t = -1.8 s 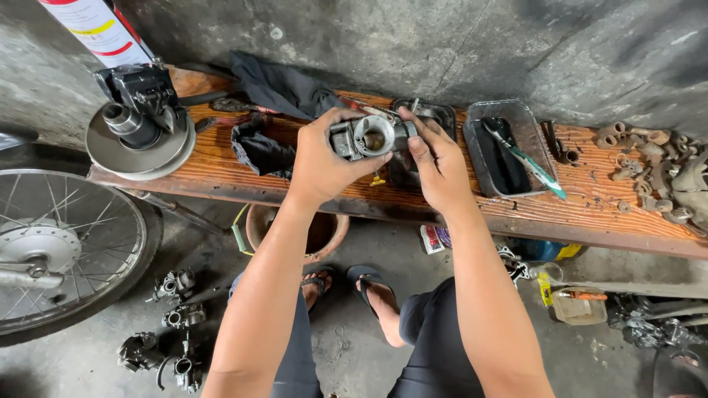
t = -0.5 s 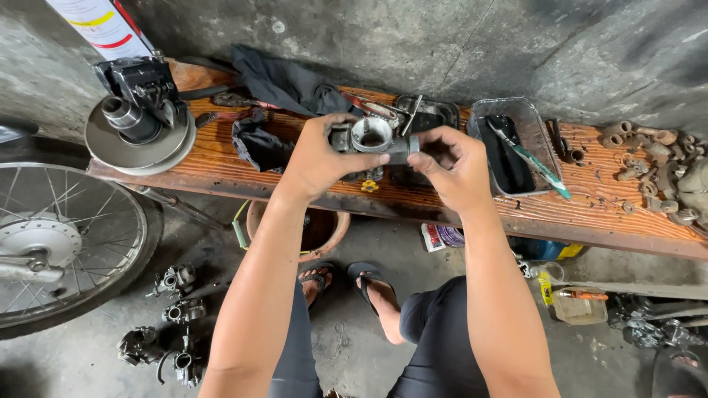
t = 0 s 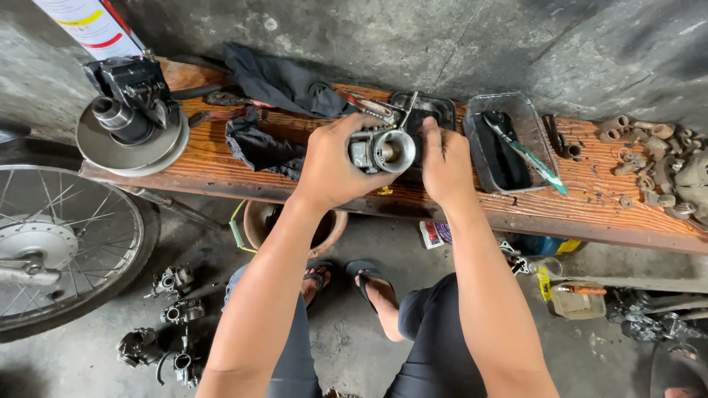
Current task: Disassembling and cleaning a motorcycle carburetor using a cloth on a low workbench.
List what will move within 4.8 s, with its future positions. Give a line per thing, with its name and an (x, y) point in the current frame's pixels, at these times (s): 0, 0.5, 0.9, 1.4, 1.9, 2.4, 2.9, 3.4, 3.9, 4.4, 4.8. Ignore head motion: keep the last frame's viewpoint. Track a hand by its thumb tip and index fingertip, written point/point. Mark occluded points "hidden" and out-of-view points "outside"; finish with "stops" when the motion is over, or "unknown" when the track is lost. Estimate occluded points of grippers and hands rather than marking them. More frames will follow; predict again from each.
silver metal carburetor: (384, 150) (381, 145) (386, 162) (399, 144) (402, 140) (396, 146) (395, 141) (393, 138) (401, 151) (390, 147) (373, 138)
round gray carburetor cap: hidden hidden hidden (432, 118) (431, 106) (437, 128) (437, 124) (444, 130) (435, 129) (426, 128) (419, 128)
left hand: (395, 174)/(383, 126) (395, 169)/(381, 134) (407, 182)/(390, 131) (394, 117)/(395, 133) (398, 118)/(393, 134) (403, 165)/(388, 139) (397, 161)/(396, 147) (401, 163)/(385, 104) (410, 176)/(406, 123) (415, 170)/(397, 120) (381, 134)/(365, 121)
right hand: (433, 120)/(424, 164) (437, 126)/(429, 167) (449, 126)/(419, 149) (451, 124)/(431, 104) (452, 109)/(428, 93) (450, 117)/(424, 103) (443, 133)/(423, 118) (445, 133)/(429, 107) (463, 126)/(444, 161) (453, 128)/(425, 134) (421, 130)/(410, 90)

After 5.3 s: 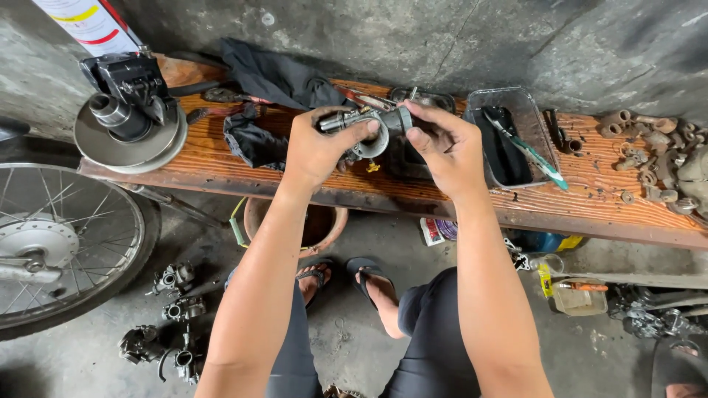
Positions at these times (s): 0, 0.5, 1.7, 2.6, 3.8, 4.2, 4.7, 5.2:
silver metal carburetor: (363, 129) (362, 133) (353, 133) (356, 137) (358, 139) (356, 140) stops
round gray carburetor cap: (405, 121) (404, 122) (406, 130) (397, 133) stops
left hand: (370, 123)/(356, 117) (366, 116)/(356, 124) (352, 105)/(343, 117) (356, 113)/(349, 124) (360, 108)/(345, 121) (358, 110)/(342, 122) (349, 110)/(340, 127) (351, 108)/(338, 123)
right hand: (407, 130)/(408, 106) (399, 134)/(399, 106) (395, 146)/(404, 120) (388, 149)/(395, 121) (388, 150)/(393, 117) (387, 150)/(390, 118) stops

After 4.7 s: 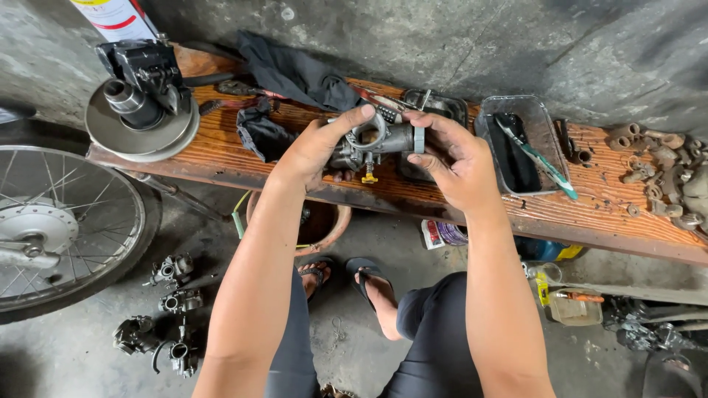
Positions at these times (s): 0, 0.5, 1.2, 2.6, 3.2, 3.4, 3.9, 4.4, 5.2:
silver metal carburetor: (371, 137) (370, 138) (369, 142) (374, 138) (392, 149) (391, 146) (385, 137) (391, 135) (384, 131)
round gray carburetor cap: (419, 139) (417, 138) (411, 140) hidden hidden hidden hidden (439, 133) (432, 122)
left hand: (371, 108)/(357, 125) (374, 106)/(355, 120) (383, 111)/(353, 120) (394, 157)/(372, 107) (410, 180)/(397, 121) (412, 175)/(395, 117) (408, 165)/(382, 106) (411, 158)/(385, 105) (395, 129)/(380, 109)
right hand: (407, 153)/(413, 123) (405, 155)/(413, 123) (400, 158)/(408, 124) (415, 132)/(406, 147) (440, 117)/(415, 138) (435, 116)/(425, 152) (450, 125)/(414, 128) (453, 114)/(409, 138) (433, 130)/(418, 115)

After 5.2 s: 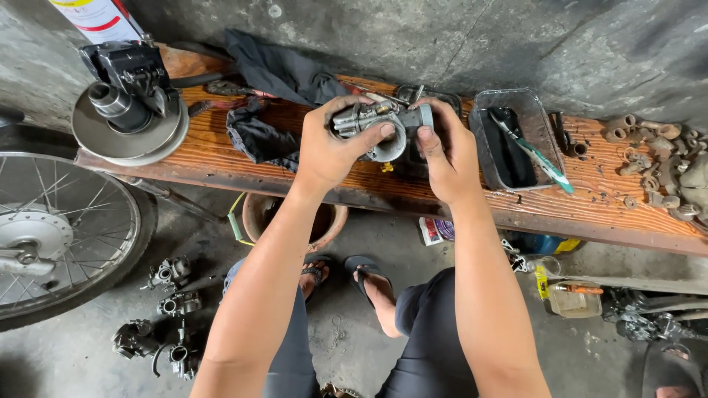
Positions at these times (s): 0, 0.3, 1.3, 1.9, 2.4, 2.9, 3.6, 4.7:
silver metal carburetor: (377, 127) (380, 140) (376, 141) (241, 94) (240, 95) (316, 99) (339, 106) (348, 112)
round gray carburetor cap: (426, 117) hidden hidden (214, 38) (214, 40) (324, 59) (354, 69) (368, 73)
large dark gray cloth: (283, 70) (283, 70) (283, 70) (274, 71) (287, 67) (341, 104) (367, 125) (383, 125)
left hand: (389, 125)/(373, 105) (392, 122)/(384, 121) (394, 174)/(376, 128) (201, 87)/(246, 79) (196, 91)/(249, 80) (323, 114)/(311, 79) (347, 117)/(339, 87) (347, 120)/(351, 125)
right hand: (426, 125)/(411, 110) (446, 123)/(426, 145) (424, 101)/(421, 143) (295, 80)/(284, 68) (316, 64)/(314, 49) (328, 103)/(337, 93) (350, 95)/(360, 91) (378, 102)/(386, 90)

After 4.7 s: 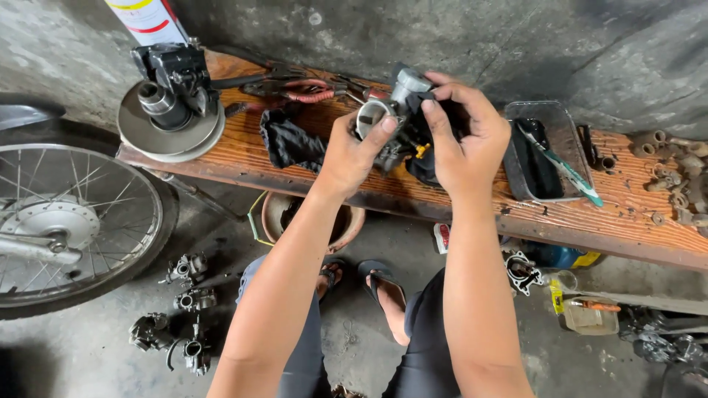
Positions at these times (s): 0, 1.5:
round gray carburetor cap: (414, 80) (425, 95)
left hand: (390, 124)/(391, 129) (421, 145)/(380, 85)
right hand: (425, 108)/(434, 96) (457, 90)/(465, 86)

